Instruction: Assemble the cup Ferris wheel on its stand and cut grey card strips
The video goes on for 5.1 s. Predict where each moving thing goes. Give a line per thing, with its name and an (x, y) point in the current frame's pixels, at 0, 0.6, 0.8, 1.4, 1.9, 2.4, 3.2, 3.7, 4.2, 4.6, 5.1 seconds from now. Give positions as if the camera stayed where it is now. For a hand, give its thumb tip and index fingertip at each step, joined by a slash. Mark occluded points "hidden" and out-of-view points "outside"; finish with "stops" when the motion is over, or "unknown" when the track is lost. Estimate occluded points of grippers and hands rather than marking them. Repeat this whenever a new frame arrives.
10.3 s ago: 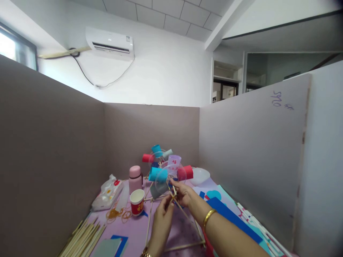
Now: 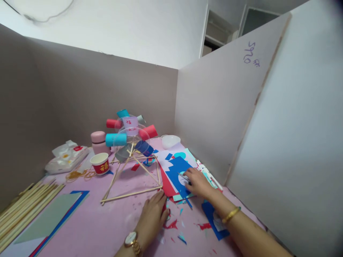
black-handled scissors: (188, 180) (193, 182) stops
pile of cut coloured card sheets: (180, 175) (182, 168) (179, 168) (181, 171) (182, 175) stops
small coloured paper scraps: (177, 220) (177, 220) (177, 220) (177, 220) (167, 217) (159, 226) (149, 227) (167, 229) (166, 232) (165, 236) (159, 246)
left hand: (166, 209)/(169, 194) (171, 200)/(171, 187) (173, 204)/(174, 195) (176, 219)/(178, 202) (167, 225)/(169, 206) (158, 216)/(159, 205) (140, 205)/(145, 204) (164, 237)/(166, 213) (160, 242)/(162, 217) (159, 245)/(161, 219) outside/(166, 221)
right hand: (189, 186)/(183, 178) (193, 183)/(187, 175) (191, 189)/(185, 183) (193, 191)/(188, 189) (176, 228)/(175, 208) (172, 226)/(167, 210) (155, 219)/(150, 211) outside/(185, 232) (204, 248)/(197, 224) (211, 231)/(204, 234) (172, 238)/(169, 216)

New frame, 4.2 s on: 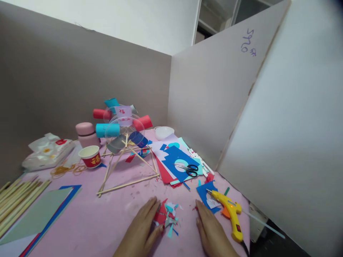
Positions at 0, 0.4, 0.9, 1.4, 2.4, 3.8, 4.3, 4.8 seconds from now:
small coloured paper scraps: (168, 216) (167, 218) (164, 226) (167, 233) (146, 241) hidden hidden hidden
left hand: (160, 225)/(160, 204) (158, 228)/(159, 206) (164, 241)/(164, 207) outside/(162, 217) (154, 226)/(155, 235) unknown
right hand: (198, 225)/(192, 206) (205, 210)/(198, 214) (170, 220)/(166, 203) (174, 237)/(170, 213) (179, 228)/(175, 219) (151, 250)/(156, 256) (155, 230)/(153, 236) (145, 221)/(141, 227)

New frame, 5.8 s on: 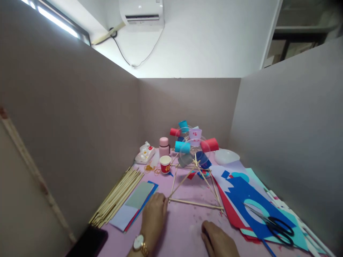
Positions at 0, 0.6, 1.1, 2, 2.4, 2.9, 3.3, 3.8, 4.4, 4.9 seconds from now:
grey and lilac card strips: (135, 201) (141, 195) (144, 197) (132, 196) (185, 240) (191, 249) (192, 252) (227, 231) (230, 225) (211, 239)
red and blue card strips: (143, 205) (146, 185) (145, 198) (145, 198) (145, 198) (139, 208) (138, 215) outside outside (198, 248)
left hand: (166, 201)/(166, 203) (145, 203)/(142, 204) (145, 203)/(140, 197) (136, 187)/(137, 186) (174, 227)/(174, 212) (144, 197)/(142, 193) (145, 198)/(147, 194) (161, 239)/(163, 234) outside (189, 225)/(194, 225)
right hand: (207, 235)/(202, 235) (206, 236)/(204, 238) (206, 238)/(203, 238) (204, 239)/(203, 236) (185, 242)/(181, 244) (190, 246)/(187, 246) (194, 244)/(188, 240) (208, 230)/(204, 223) (214, 224)/(210, 218) (208, 228)/(199, 219)

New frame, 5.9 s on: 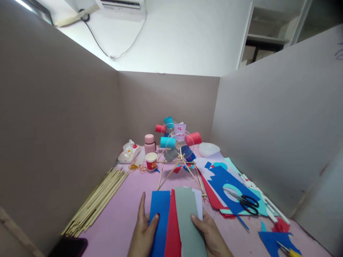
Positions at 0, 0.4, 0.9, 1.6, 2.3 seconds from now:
grey and lilac card strips: (190, 220) (182, 219) (182, 221) (184, 224) (186, 226)
red and blue card strips: (165, 221) (165, 214) (164, 209) stops
left hand: (160, 209)/(153, 195) (176, 224)/(177, 218) (171, 219)/(172, 214) (169, 217)/(171, 211) (169, 215)/(171, 208)
right hand: (192, 214)/(187, 204) (186, 222)/(183, 213) (186, 220)/(182, 218) (189, 217)/(188, 215) (192, 213)/(186, 209)

